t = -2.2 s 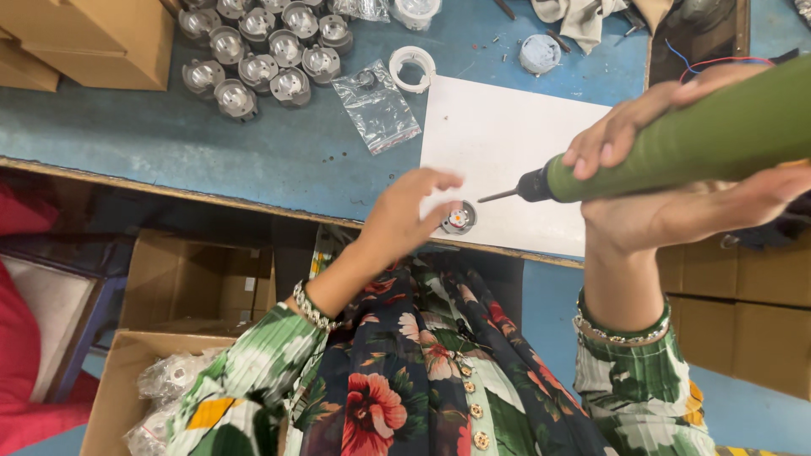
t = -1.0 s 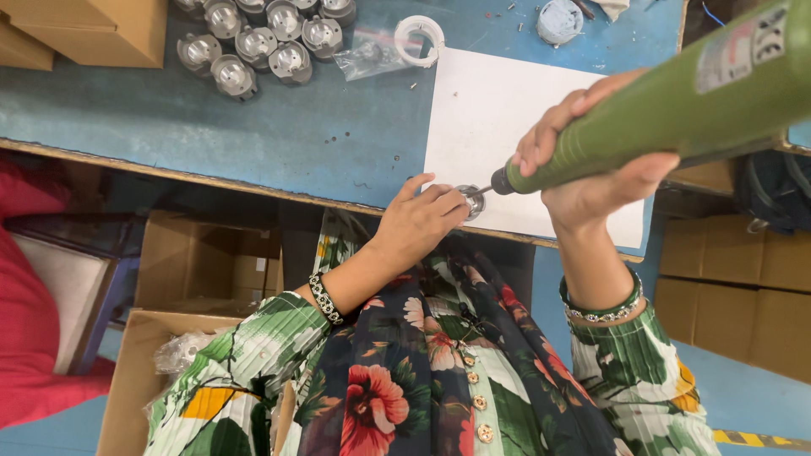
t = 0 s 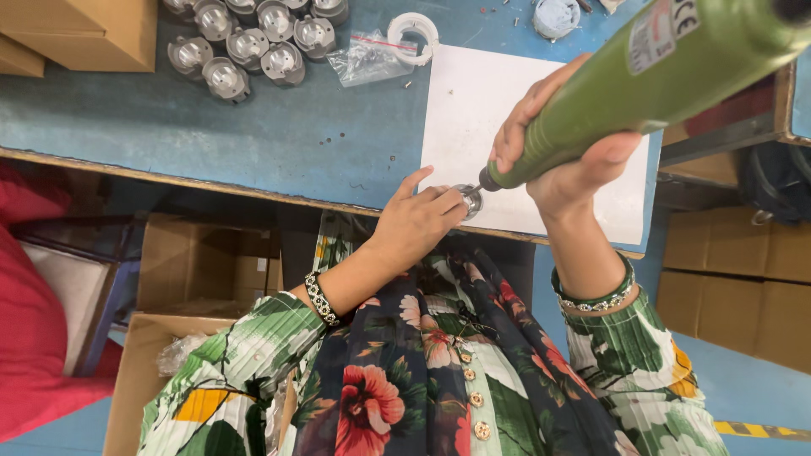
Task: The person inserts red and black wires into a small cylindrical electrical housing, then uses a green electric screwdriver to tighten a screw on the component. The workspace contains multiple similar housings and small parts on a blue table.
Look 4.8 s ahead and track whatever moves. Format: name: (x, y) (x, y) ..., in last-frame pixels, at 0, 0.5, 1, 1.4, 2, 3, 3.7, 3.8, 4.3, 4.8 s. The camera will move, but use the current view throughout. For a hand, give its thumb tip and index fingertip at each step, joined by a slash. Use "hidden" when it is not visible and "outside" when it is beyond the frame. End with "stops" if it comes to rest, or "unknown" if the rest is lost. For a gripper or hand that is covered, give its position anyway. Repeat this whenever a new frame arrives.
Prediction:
green electric screwdriver: (627, 89) (638, 110) (694, 87) (690, 98) (715, 156) (745, 142) (705, 177) (706, 178) (710, 167) (707, 149)
tiny metal screw: (450, 91) (450, 91) (450, 91) (450, 91) (450, 91) hidden (477, 212) (476, 212) (473, 207) (469, 192)
left hand: (454, 215)/(458, 211) (451, 216)/(459, 210) (450, 212)/(456, 206) (455, 232)/(458, 188) (435, 218)/(476, 199) (445, 96)/(446, 89) (461, 210)/(471, 204) (460, 211)/(471, 205) (464, 202)/(474, 200) (462, 187)/(474, 177)
right hand: (637, 154)/(543, 111) (633, 189)/(542, 125) (798, 155)/(637, 80) (706, 149)/(640, 98) (719, 181)/(718, 119) (729, 126)/(773, 95) outside/(681, 172) outside/(690, 171) outside/(697, 157) outside/(697, 134)

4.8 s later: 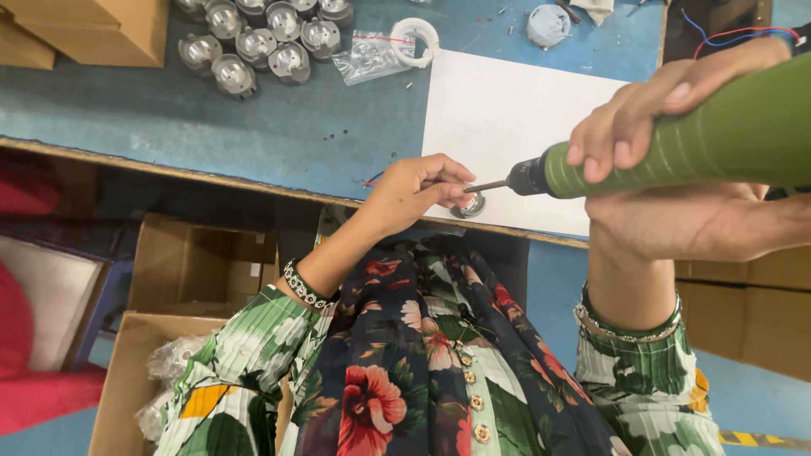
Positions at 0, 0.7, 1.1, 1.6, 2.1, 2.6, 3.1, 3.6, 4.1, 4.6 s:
green electric screwdriver: (691, 142) (696, 137) (704, 134) (671, 139) (660, 136) (652, 139) (649, 155) (638, 142) (638, 121) (634, 91)
grey cylindrical housing with red and black wires: (468, 203) (468, 203) (458, 188) (458, 182) (461, 179) stops
tiny metal screw: (466, 190) (485, 184) (499, 194) (477, 181) (473, 176) (468, 175) hidden hidden hidden hidden
left hand: (459, 188)/(470, 179) (468, 218)/(455, 165) (445, 208)/(473, 170) (457, 214)/(456, 176) (457, 202)/(457, 175) (480, 203)/(467, 160) (481, 205)/(471, 164) (481, 202)/(472, 163) stops
right hand: outside/(681, 129) outside/(679, 128) outside/(666, 139) (798, 208)/(633, 139) (758, 197)/(625, 128) (716, 196)/(606, 129) (693, 216)/(592, 136) (692, 201)/(587, 122) (726, 166)/(598, 111) (726, 128)/(586, 94)

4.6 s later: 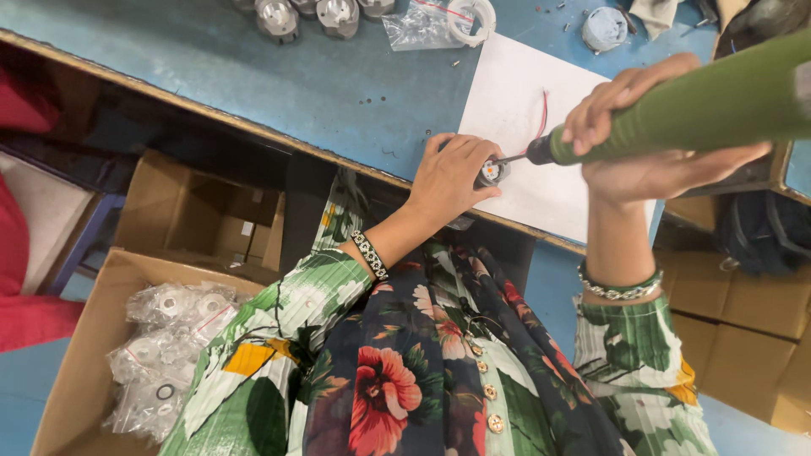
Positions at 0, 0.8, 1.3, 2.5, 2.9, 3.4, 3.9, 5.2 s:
green electric screwdriver: (684, 111) (739, 195) (755, 74) stops
grey cylindrical housing with red and black wires: (490, 171) (471, 187) (486, 229) (469, 241) (480, 244) (479, 272) stops
left hand: (497, 194)/(494, 156) (459, 224)/(471, 156) (491, 249)/(491, 210) (466, 238)/(458, 217) (474, 280)/(478, 217) (478, 315)/(475, 241) (475, 318)/(483, 250) (470, 299)/(480, 229)
right hand: (770, 164)/(633, 106) outside/(765, 161) (521, 234)/(535, 215) (476, 253)/(480, 221) (493, 260)/(491, 224) (502, 292)/(488, 252) (488, 309)/(498, 259) (488, 297)/(500, 251)

